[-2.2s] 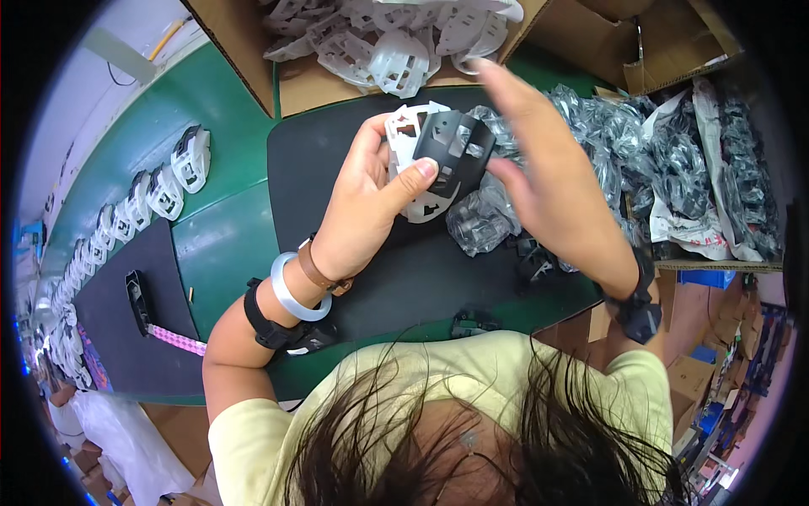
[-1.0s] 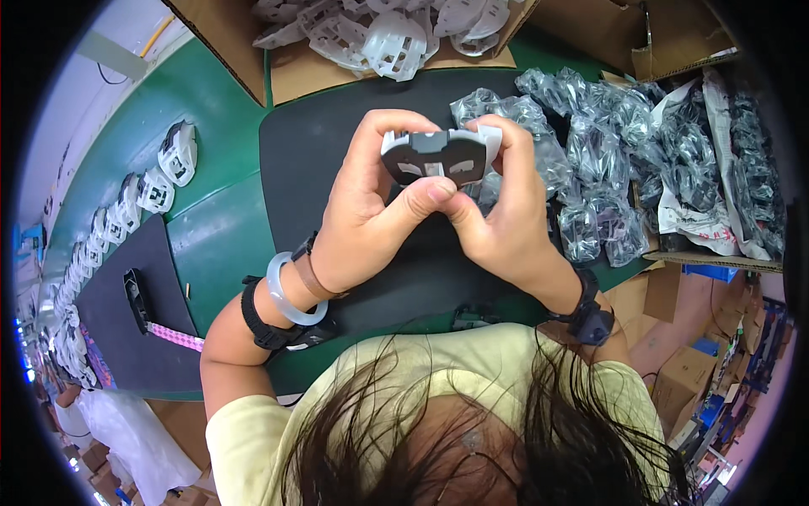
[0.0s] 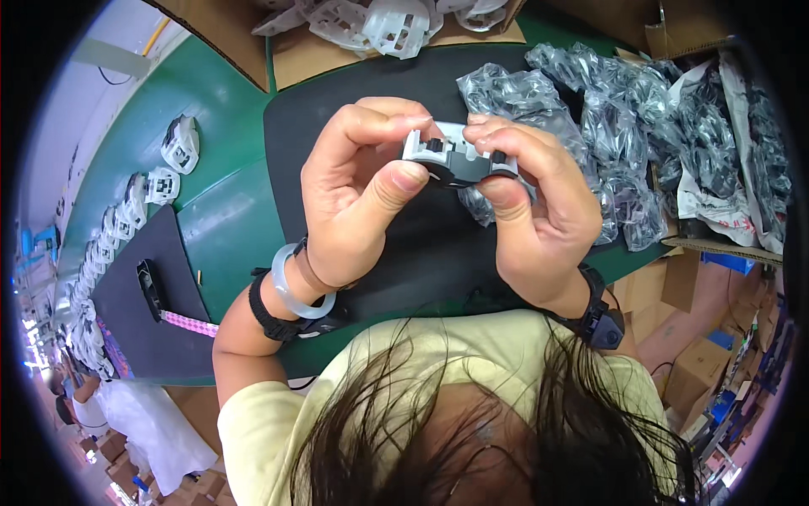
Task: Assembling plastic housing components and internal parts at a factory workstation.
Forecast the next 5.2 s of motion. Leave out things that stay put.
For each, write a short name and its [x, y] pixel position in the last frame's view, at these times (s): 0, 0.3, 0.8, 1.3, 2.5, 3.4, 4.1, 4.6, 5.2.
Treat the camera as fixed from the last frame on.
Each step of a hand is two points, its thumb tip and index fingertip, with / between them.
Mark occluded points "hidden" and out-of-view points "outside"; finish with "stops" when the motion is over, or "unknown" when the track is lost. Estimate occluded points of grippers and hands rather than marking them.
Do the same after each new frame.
white plastic housing: [455, 143] [441, 132] [485, 133] [219, 114] stops
black plastic cover: [458, 168] [456, 176] [510, 153] [218, 93] stops
white plastic housing: hidden hidden hidden hidden [464, 110] [455, 125] [491, 145] [499, 122] [398, 131]
black plastic cover: hidden hidden hidden hidden [495, 123] [481, 132] [485, 157] [505, 170] [374, 119]
left hand: [422, 180]/[415, 123] [441, 230]/[428, 147] [444, 214]/[426, 159] [197, 101]/[185, 106] [461, 133]/[451, 67] [480, 166]/[450, 69] [492, 206]/[449, 52] [477, 193]/[480, 145] [341, 111]/[336, 105]
right hand: [469, 172]/[479, 136] [502, 222]/[489, 157] [489, 213]/[475, 172] [537, 229]/[530, 203] [489, 159]/[510, 139] [490, 164]/[497, 128] [463, 202]/[495, 116] [511, 181]/[513, 126] [562, 182]/[560, 140]

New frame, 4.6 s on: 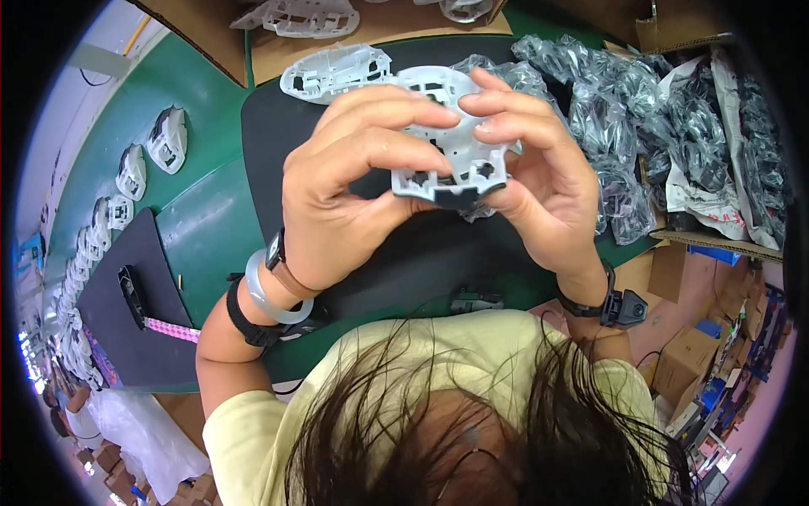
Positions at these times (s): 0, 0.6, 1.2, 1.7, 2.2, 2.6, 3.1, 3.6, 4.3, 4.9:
white plastic housing: [453, 133] [354, 138] [193, 123] stops
black plastic cover: [455, 197] [324, 129] [194, 101] stops
white plastic housing: [335, 73] [335, 73] [384, 57] [461, 151] [476, 140] [466, 126] [468, 108] [501, 138] [220, 111] [222, 91]
black plastic cover: hidden hidden [548, 195] [518, 123] [512, 108] [510, 123] [491, 121] [507, 173] [220, 86] [209, 78]
white plastic housing: [310, 16] [310, 16] [310, 16] [310, 16] [310, 16] [310, 16] [310, 16] [310, 16] [310, 16] [361, 7]
black plastic cover: [477, 300] [477, 300] [477, 300] [477, 300] [477, 300] [477, 300] [477, 300] [477, 300] [494, 280] [485, 230]
left hand: [440, 206]/[439, 156] [289, 123]/[287, 115] [384, 75]/[376, 41] [473, 146]/[472, 112] [470, 154]/[473, 119] [477, 161]/[460, 114] [471, 156]/[460, 118] [471, 187]/[480, 130] [197, 80]/[192, 88] [335, 28]/[345, 1]
right hand: [476, 194]/[477, 131] [537, 192]/[536, 142] [556, 215]/[552, 187] [514, 121]/[508, 69] [476, 180]/[507, 107] [476, 189]/[508, 118] [472, 195]/[524, 78] [500, 181]/[515, 116] [499, 284]/[497, 256] [490, 254]/[484, 231]

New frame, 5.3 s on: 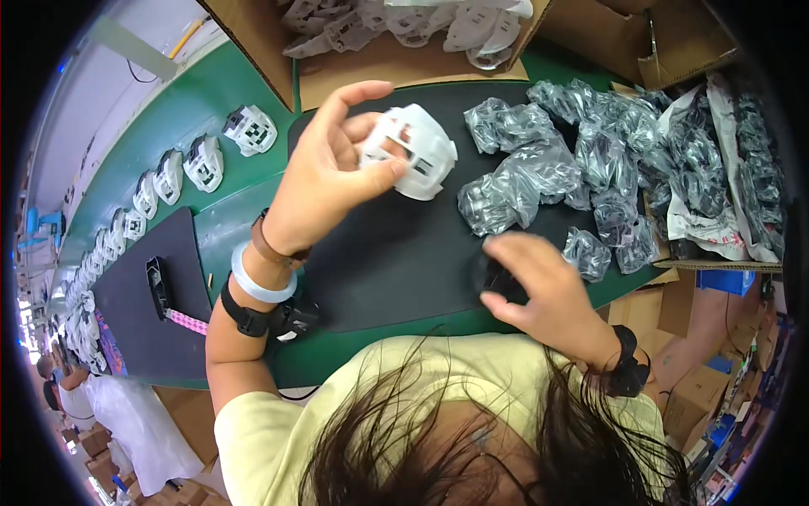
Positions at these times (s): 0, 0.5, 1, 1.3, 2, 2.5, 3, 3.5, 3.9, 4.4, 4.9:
white plastic housing: [411, 151] [448, 164] [454, 182] [447, 170] [484, 206] [485, 195] [487, 189] [492, 182] [488, 182] [494, 177] [500, 176]
black plastic cover: [502, 278] [476, 182] [481, 172] [469, 174] [514, 200] [511, 188] [511, 193] [497, 200] [489, 204] [497, 199] [498, 200]
left hand: [402, 163]/[389, 99] [458, 209]/[468, 132] [470, 187]/[471, 145] [472, 188]/[467, 138] [489, 237]/[491, 163] [474, 214]/[484, 147] [475, 211]/[488, 152] [483, 209]/[495, 165] [484, 223]/[486, 151] [481, 211]/[471, 129] [489, 203]/[476, 115]
right hand: [494, 292]/[496, 242] [474, 217]/[494, 156] [471, 210]/[492, 163] [460, 201]/[484, 157] [496, 239]/[520, 172] [486, 244]/[519, 161] [485, 242]/[522, 168] [507, 216]/[520, 152] [516, 203]/[513, 161] [519, 196]/[534, 171] [493, 232]/[508, 153]

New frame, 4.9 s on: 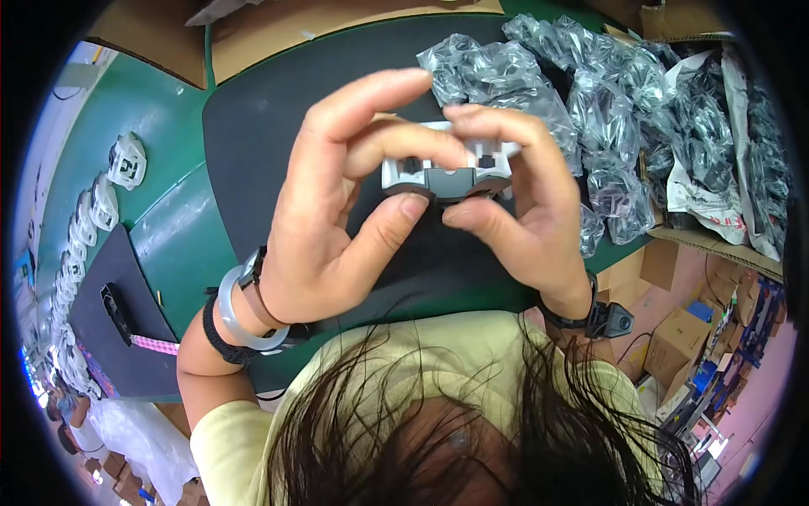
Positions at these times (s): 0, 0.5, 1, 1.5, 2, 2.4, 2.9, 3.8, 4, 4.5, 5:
white plastic housing: [449, 152] [459, 168] [457, 141] [174, 125] [180, 105] stops
black plastic cover: [447, 185] [461, 186] [475, 196] [157, 101] [182, 76] stops
clear plastic parts bag: hidden hidden hidden [495, 164] [535, 157] [519, 164] [457, 166] [546, 73] [568, 64] [418, 247] [431, 250]
clear plastic parts bag: hidden hidden hidden hidden hidden hidden [456, 255] [456, 255] [446, 270] [495, 156] [465, 128]
left hand: [428, 204]/[400, 65] [451, 211]/[417, 67] [459, 242]/[444, 172] [143, 107]/[138, 106] [501, 194]/[513, 111] [479, 165]/[486, 128] [421, 155]/[424, 112] outside outside [437, 147]/[428, 132] [434, 127]/[412, 63]
right hand: [440, 236]/[460, 116] [443, 206]/[477, 129] [515, 226]/[487, 141] [529, 205]/[527, 169] [566, 156]/[561, 140] [567, 113]/[557, 101] [474, 161]/[463, 117] [487, 265]/[473, 211] [461, 262]/[443, 232] [538, 146]/[551, 136] [516, 137]/[510, 98]

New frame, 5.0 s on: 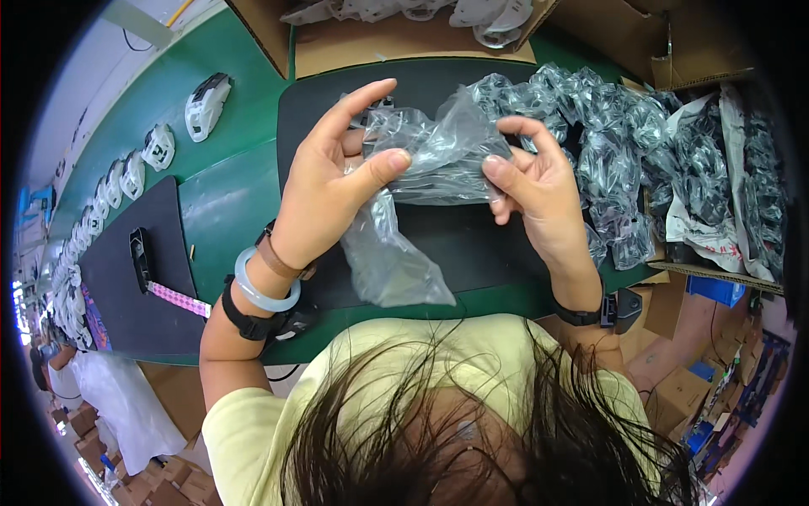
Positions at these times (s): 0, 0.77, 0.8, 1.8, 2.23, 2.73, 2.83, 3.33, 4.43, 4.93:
clear plastic parts bag: [392, 259] [387, 246] [387, 256] [386, 229] [408, 227] [433, 237] [419, 238] [415, 249] [403, 239] [383, 264]
clear plastic parts bag: [436, 154] [410, 155] [414, 161] [414, 226] [441, 222] [456, 229] [444, 231] [439, 243] [426, 233] [410, 251]
clear plastic parts bag: [496, 97] [496, 97] [496, 97] [494, 98] [485, 141] [469, 155] [495, 152] [455, 164] [459, 180] [465, 204]
left hand: [405, 151]/[396, 95] [402, 199]/[397, 178] [404, 199]/[400, 181] [373, 163]/[362, 164] [473, 169]/[477, 91] [450, 173]/[424, 166] [432, 175]/[412, 156] [432, 181]/[459, 142] [423, 158]/[441, 126] [411, 192]/[426, 174]
right hand: [486, 164]/[490, 130] [462, 187]/[455, 149] [467, 190]/[460, 155] [500, 153]/[493, 119] [509, 128]/[497, 91] [501, 155]/[504, 146] [534, 135]/[516, 143] [509, 144]/[505, 173] [515, 161]/[513, 160] [521, 207]/[513, 206]

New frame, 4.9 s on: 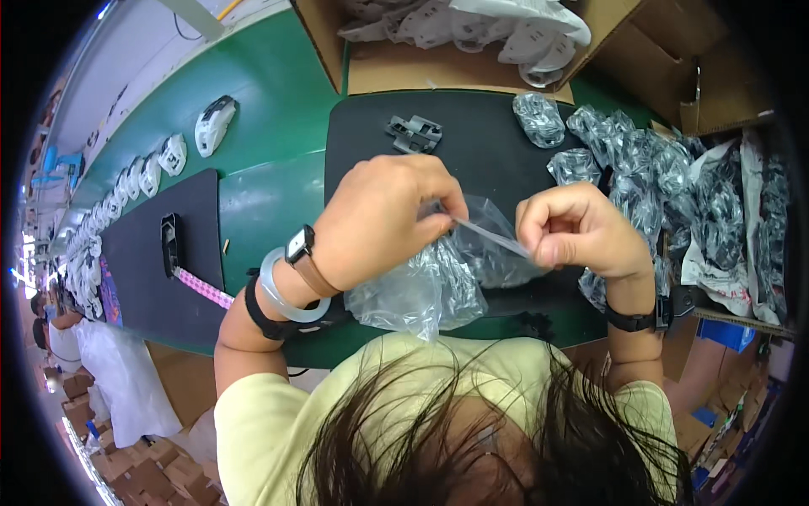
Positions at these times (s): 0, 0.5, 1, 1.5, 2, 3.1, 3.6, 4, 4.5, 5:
clear plastic parts bag: [404, 291] [421, 263] [405, 278] [461, 274] [434, 255] [440, 283] [468, 241] [481, 260] [478, 267] [458, 265]
clear plastic parts bag: [432, 282] [441, 261] [422, 272] [475, 268] [446, 252] [449, 278] [481, 236] [493, 257] [490, 263] [469, 261]
clear plastic parts bag: [490, 243] [501, 201] [471, 262] [487, 261] [455, 255] [457, 272] [497, 234] [502, 251] [498, 258] [476, 260]
clear plastic parts bag: [538, 119] [538, 119] [545, 116] [515, 158] [511, 145] [521, 205] [493, 203] [494, 233] [494, 241] [471, 243]
clear plastic parts bag: [574, 167] [574, 167] [574, 167] [574, 167] [574, 167] [574, 167] [574, 167] [562, 190] [549, 206] [568, 210]
black plastic cover: hidden hidden hidden [512, 173] [507, 180] [514, 133] stops
left hand: [440, 225]/[456, 210] [459, 185]/[457, 177] [447, 199]/[446, 162] [512, 193]/[491, 202] [483, 172]/[479, 162] [473, 203]/[473, 192] [466, 144]/[418, 150] [545, 205]/[545, 134] [518, 182]/[513, 176] [480, 184]/[499, 178]
right hand: [542, 252]/[535, 251] [530, 206]/[536, 207] [541, 139]/[553, 132] [557, 178]/[569, 150] [558, 198]/[557, 168] [557, 257]/[562, 261] [591, 217]/[593, 198] [595, 189]/[594, 189] [581, 204]/[583, 216] [588, 197]/[582, 206]

